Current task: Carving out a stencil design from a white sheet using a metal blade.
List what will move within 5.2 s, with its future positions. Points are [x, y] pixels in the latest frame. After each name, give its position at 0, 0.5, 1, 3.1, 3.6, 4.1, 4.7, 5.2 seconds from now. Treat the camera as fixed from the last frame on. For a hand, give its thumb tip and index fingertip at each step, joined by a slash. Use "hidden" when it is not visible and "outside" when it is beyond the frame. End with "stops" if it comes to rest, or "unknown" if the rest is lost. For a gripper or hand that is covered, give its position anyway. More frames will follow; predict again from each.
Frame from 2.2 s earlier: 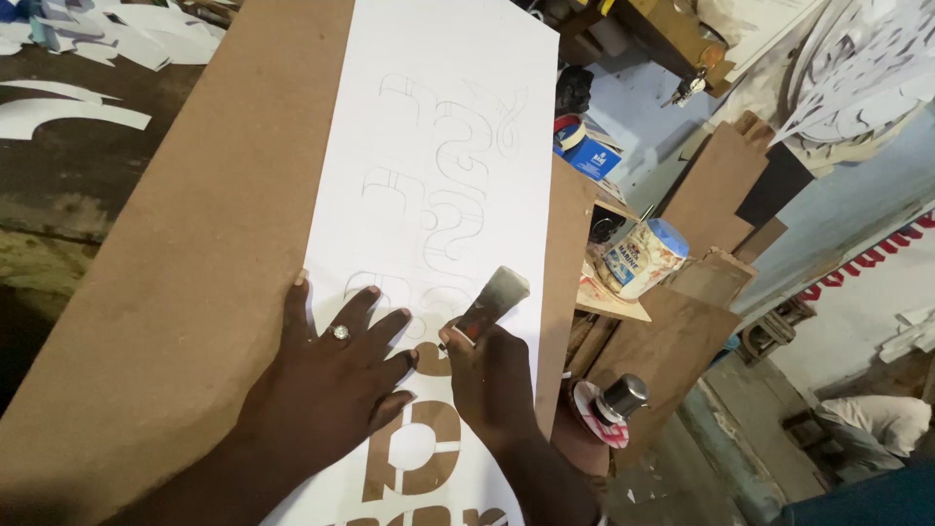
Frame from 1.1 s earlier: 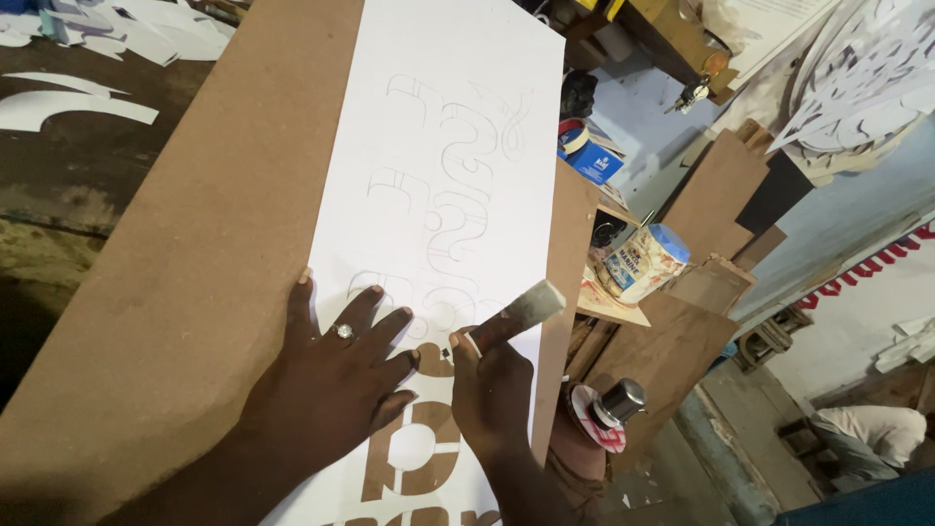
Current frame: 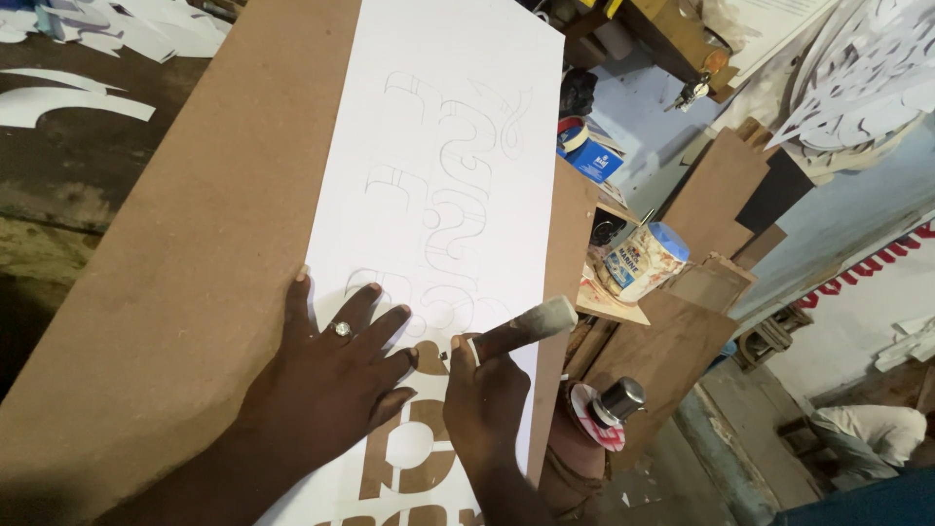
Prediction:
white paper stencil sheet: [428, 278] [428, 278] [428, 278] [454, 304] [449, 308] [447, 307] [466, 304] [458, 297]
flat metal cutting blade: [514, 330] [533, 375] [587, 430] hidden hidden [617, 472] [594, 439] [548, 350]
left hand: [406, 397]/[410, 351] [401, 402]/[409, 352] [403, 399]/[406, 350] [385, 417]/[423, 366] [393, 404]/[429, 376] [388, 432]/[412, 360] [441, 408]/[454, 352] [441, 419]/[460, 353]
right hand: [458, 342]/[462, 362] [476, 368]/[469, 368] [533, 415]/[529, 405] unknown

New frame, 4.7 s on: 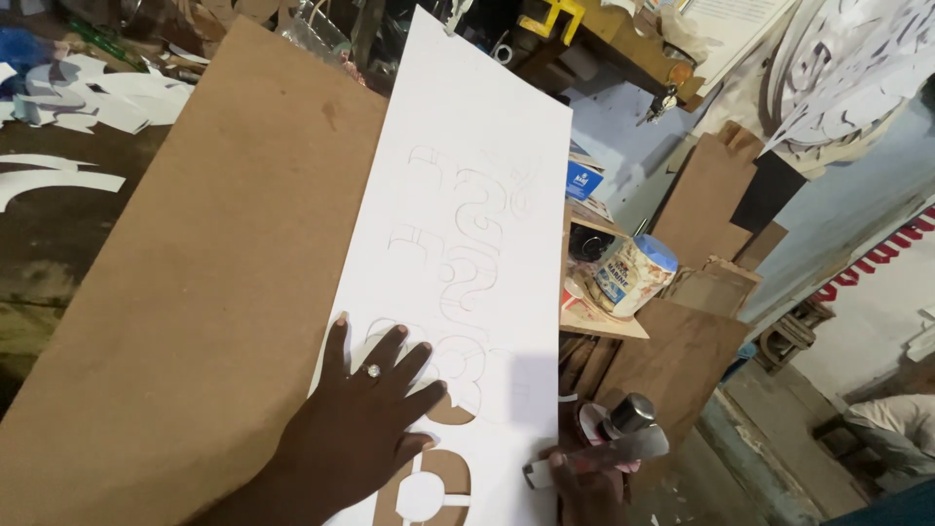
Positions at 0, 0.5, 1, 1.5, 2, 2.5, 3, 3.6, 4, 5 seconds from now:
flat metal cutting blade: [599, 457] [535, 373] [517, 356] [510, 360] [496, 357] [505, 349] [512, 349] [518, 350] [525, 355] [541, 365]
right hand: [558, 461]/[550, 461] [479, 384]/[476, 383] [466, 368]/[466, 370] [462, 372]/[461, 372] [463, 373]/[458, 372] [463, 366]/[465, 370] [468, 365]/[472, 366] [472, 365]/[473, 370] [474, 370]/[478, 376] [488, 372]/[486, 376]

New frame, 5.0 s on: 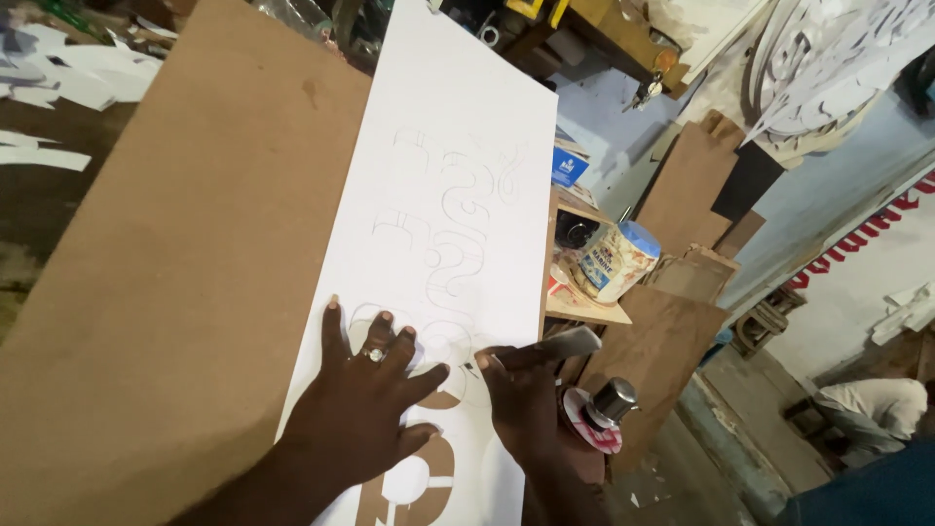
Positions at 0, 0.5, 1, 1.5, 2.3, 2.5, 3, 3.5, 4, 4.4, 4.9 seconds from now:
white paper stencil sheet: [427, 316] [427, 316] [427, 316] [427, 316] [427, 316] [427, 316] [427, 316] [427, 316] [427, 316] [441, 316] [449, 328]
flat metal cutting blade: [535, 352] [529, 350] [522, 336] [527, 337] [534, 341] [536, 343] [541, 354] [540, 364] [553, 368] [585, 379] [605, 356]
right hand: [482, 358]/[480, 362] [479, 359]/[477, 360] [483, 355]/[483, 359] [483, 354]/[485, 357] [486, 358]/[493, 376] [486, 358]/[489, 366] [487, 365]/[495, 384] [485, 372]/[493, 395] [500, 369]/[494, 380] [537, 367]/[524, 381] [566, 347]/[551, 355]

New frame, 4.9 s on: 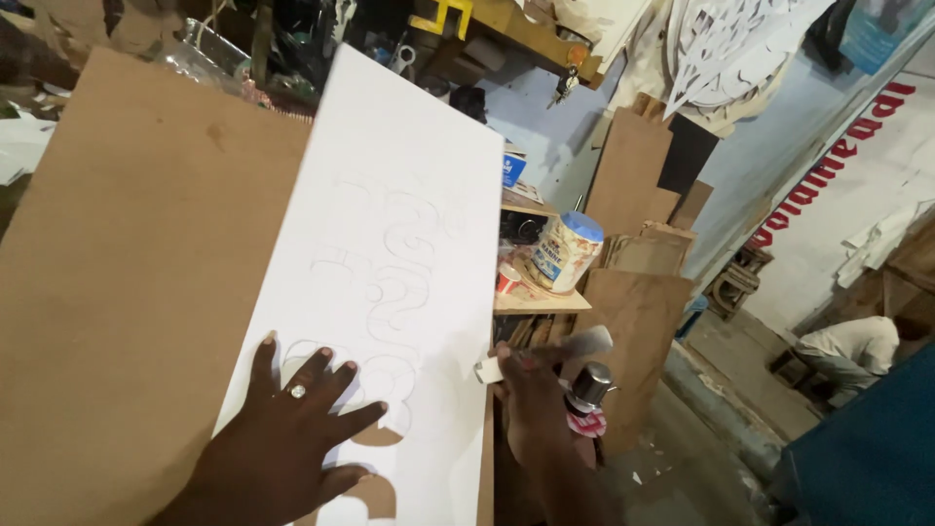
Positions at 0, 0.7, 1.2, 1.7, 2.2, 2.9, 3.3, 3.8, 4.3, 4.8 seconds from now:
white paper stencil sheet: [373, 358] [368, 352] [333, 383] [285, 393] [264, 410] stops
flat metal cutting blade: [545, 355] [574, 307] [527, 332] [476, 359] [419, 389] [401, 380] [398, 392] [421, 384] [406, 373] [399, 384]
left hand: [359, 478]/[375, 407] [311, 438]/[354, 379] [314, 412]/[333, 337] [330, 416]/[346, 347] [322, 407]/[346, 354] stops
right hand: [505, 353]/[495, 364] [532, 338]/[527, 302] unknown

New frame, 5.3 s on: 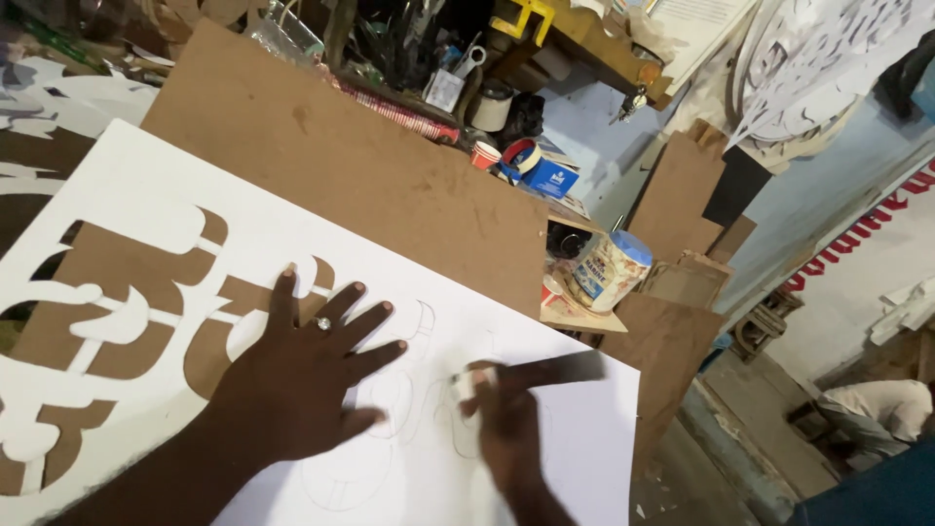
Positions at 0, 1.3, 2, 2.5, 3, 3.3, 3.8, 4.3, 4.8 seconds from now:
white paper stencil sheet: [324, 383] [357, 321] stops
flat metal cutting blade: [530, 374] [486, 336] [488, 339] [485, 334] [485, 333] [486, 332] [486, 332] [481, 331] [477, 328]
left hand: [378, 417]/[404, 339] [372, 357]/[373, 295] [370, 358]/[370, 296] [371, 362]/[376, 296] stops
right hand: [477, 376]/[468, 380] [433, 336]/[424, 340] [435, 337]/[423, 341] [434, 336]/[418, 348] [436, 337]/[419, 348] [435, 339]/[421, 346] [433, 339]/[419, 347] [429, 341]/[416, 353] [424, 343]/[415, 353]

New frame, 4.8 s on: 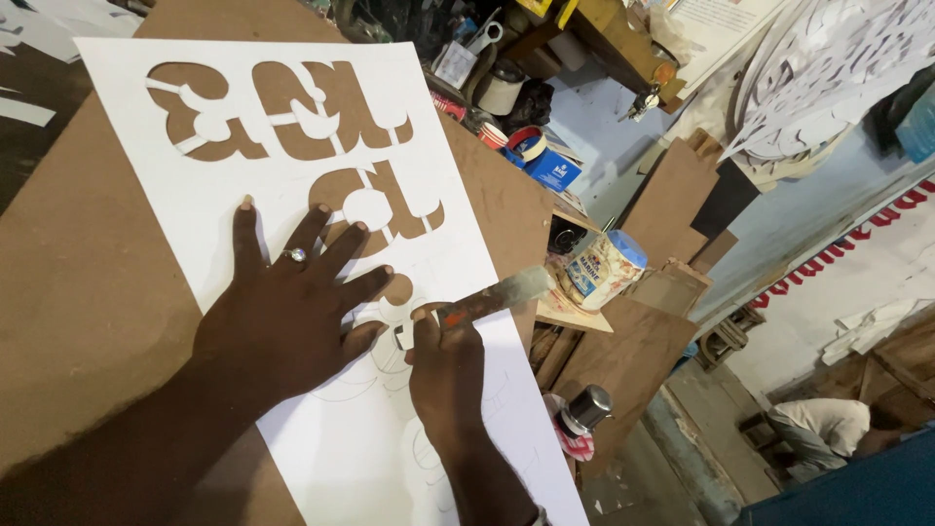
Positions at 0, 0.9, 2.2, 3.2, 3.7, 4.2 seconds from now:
flat metal cutting blade: [476, 305] [465, 296] [468, 322] [452, 304] [443, 305] [432, 309]
left hand: [375, 329]/[382, 267] [372, 325]/[382, 267] [368, 312]/[379, 263] stops
right hand: [422, 315]/[411, 324] [412, 321]/[411, 322] [409, 321]/[398, 327] [398, 318]/[389, 325] [389, 331]/[389, 334] [389, 342]/[389, 348]

